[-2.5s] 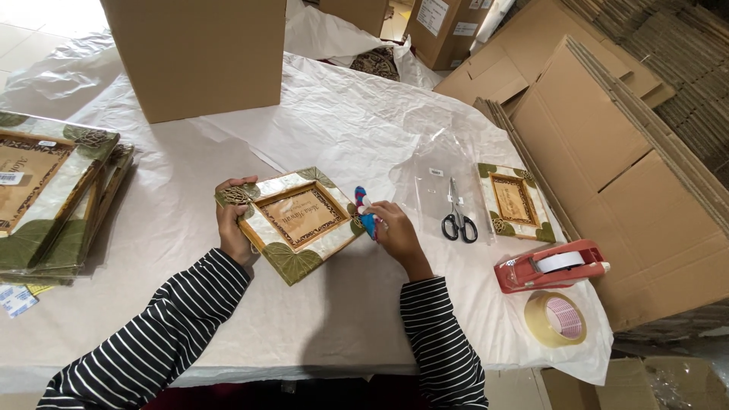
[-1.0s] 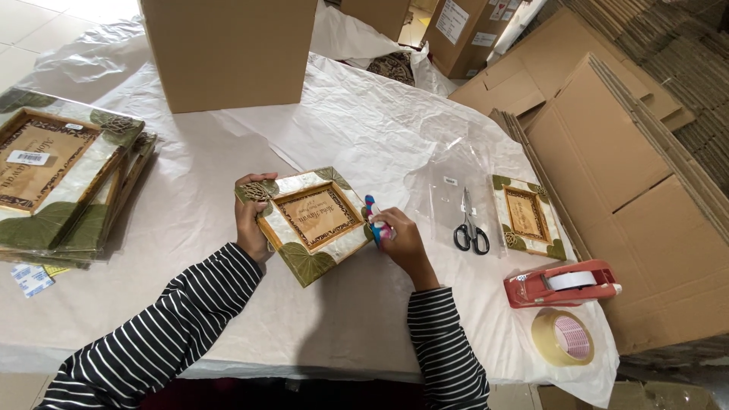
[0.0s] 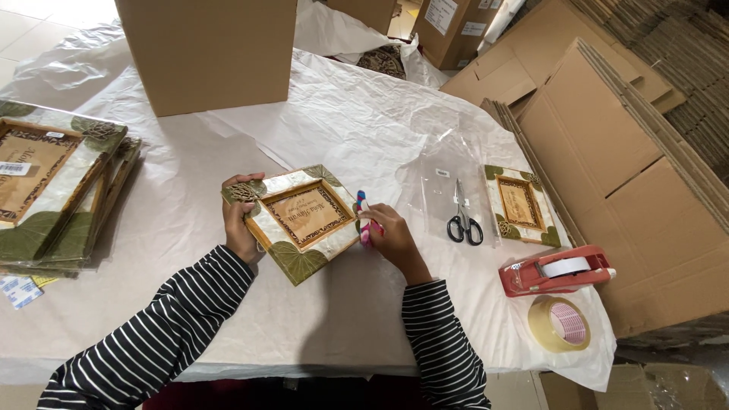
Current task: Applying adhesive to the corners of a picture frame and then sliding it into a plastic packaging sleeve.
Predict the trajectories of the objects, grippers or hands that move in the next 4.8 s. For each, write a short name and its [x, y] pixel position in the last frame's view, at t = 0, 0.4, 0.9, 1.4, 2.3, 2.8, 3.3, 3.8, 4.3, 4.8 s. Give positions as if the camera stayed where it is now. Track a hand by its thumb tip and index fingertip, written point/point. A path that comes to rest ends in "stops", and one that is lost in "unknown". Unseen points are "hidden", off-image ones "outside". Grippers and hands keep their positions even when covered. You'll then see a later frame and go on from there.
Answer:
small multicoloured cloth: [366, 220] [373, 218] [381, 207] [370, 220] [388, 217] [382, 219] [387, 217] [376, 219] stops
right hand: [370, 225]/[360, 218] [372, 227]/[363, 215] [380, 209]/[376, 197] [366, 222]/[362, 210] [372, 215]/[386, 208] [374, 223]/[372, 214] [373, 218]/[372, 211] [366, 219]/[365, 215] [365, 221]/[360, 216] [370, 222]/[366, 218]

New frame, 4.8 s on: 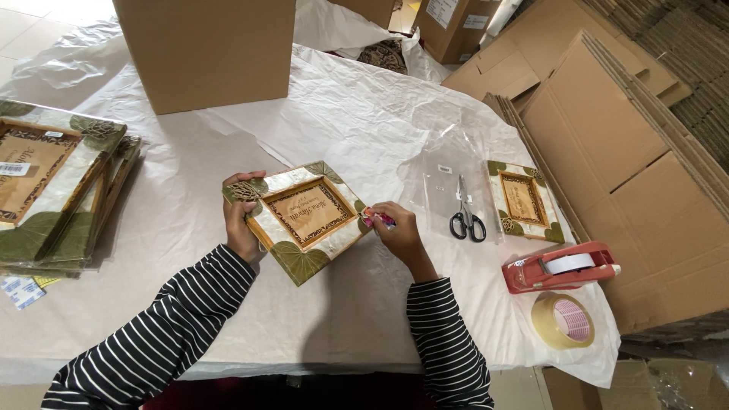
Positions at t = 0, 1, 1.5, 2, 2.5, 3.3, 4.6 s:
small multicoloured cloth: [379, 218] [384, 215] [377, 221] [377, 222] [379, 222] [377, 229] [390, 228]
right hand: [371, 218]/[368, 214] [376, 213]/[374, 207] [370, 218]/[364, 217] [369, 222]/[361, 215] [373, 223]/[366, 213] [361, 228]/[361, 225] [376, 230]/[374, 228]

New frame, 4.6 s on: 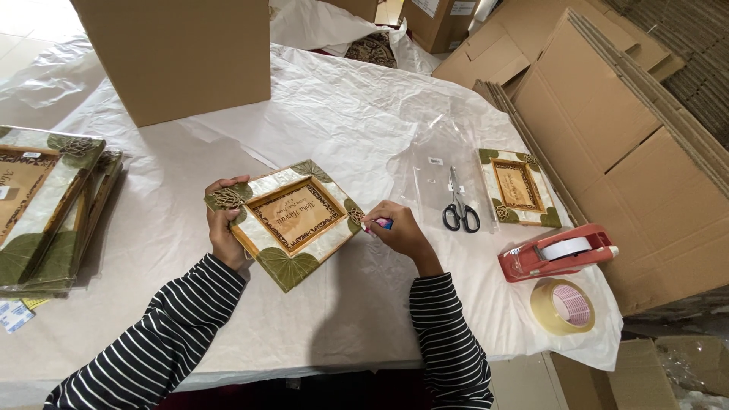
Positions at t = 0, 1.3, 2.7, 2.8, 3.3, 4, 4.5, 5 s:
small multicoloured cloth: [380, 223] [373, 214] [382, 217] [383, 217] [387, 212] [373, 215] [346, 262] [308, 291]
left hand: [237, 211]/[229, 183] [250, 236]/[241, 192] [250, 234]/[239, 190] [249, 232]/[237, 188] [247, 231]/[235, 188] [252, 237]/[240, 194] [245, 231]/[235, 188] [247, 232]/[235, 190]
right hand: [367, 226]/[365, 224] [359, 211]/[358, 207] [368, 219]/[366, 212] [367, 217]/[365, 211] [371, 210]/[372, 204] [362, 213]/[359, 207] [336, 261]/[330, 259] [302, 292]/[298, 290]

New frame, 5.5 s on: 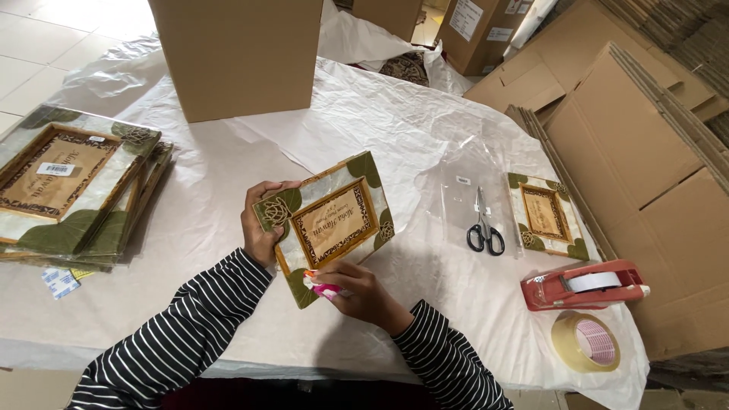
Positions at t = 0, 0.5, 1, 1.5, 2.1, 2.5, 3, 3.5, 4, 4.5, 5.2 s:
small multicoloured cloth: [323, 287] [321, 285] [316, 289] [317, 295] [323, 294] [331, 299] [333, 289] [334, 292] [331, 284] [335, 289] [342, 284]
right hand: [318, 288]/[313, 283] [314, 286]/[310, 281] [315, 295]/[305, 288] [316, 303]/[304, 295] [316, 294]/[313, 293] [321, 297]/[319, 300] [327, 289]/[322, 288] [326, 291]/[323, 291] [327, 286]/[321, 284] [331, 288]/[328, 289] [335, 282]/[335, 284]

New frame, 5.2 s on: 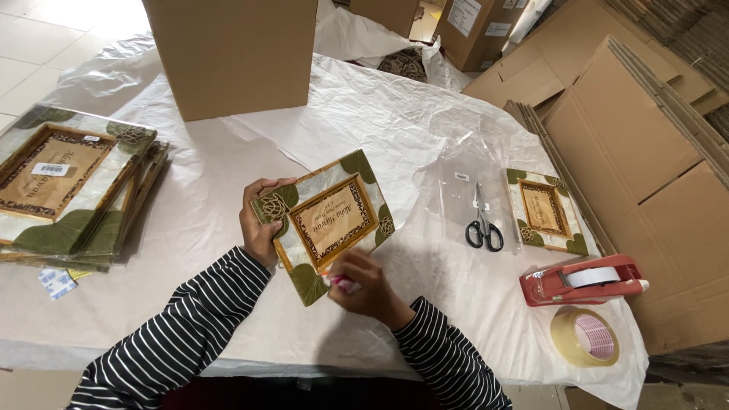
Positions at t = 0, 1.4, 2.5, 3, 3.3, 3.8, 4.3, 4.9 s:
white picture frame with green leaf corners: [330, 223] [330, 224] [327, 230] [310, 253] stops
small multicoloured cloth: [341, 282] [335, 265] [366, 230] [375, 233] [380, 231] [379, 235] [384, 230] [378, 232]
left hand: [280, 222]/[274, 184] [279, 223]/[273, 183] [268, 216]/[255, 182] [258, 210]/[275, 183] stops
right hand: [333, 281]/[333, 283] [330, 266]/[325, 260] [362, 237]/[363, 221] [365, 235]/[363, 230] [371, 236]/[367, 234] [369, 239]/[365, 237] [375, 233]/[370, 228] [372, 235]/[365, 226]

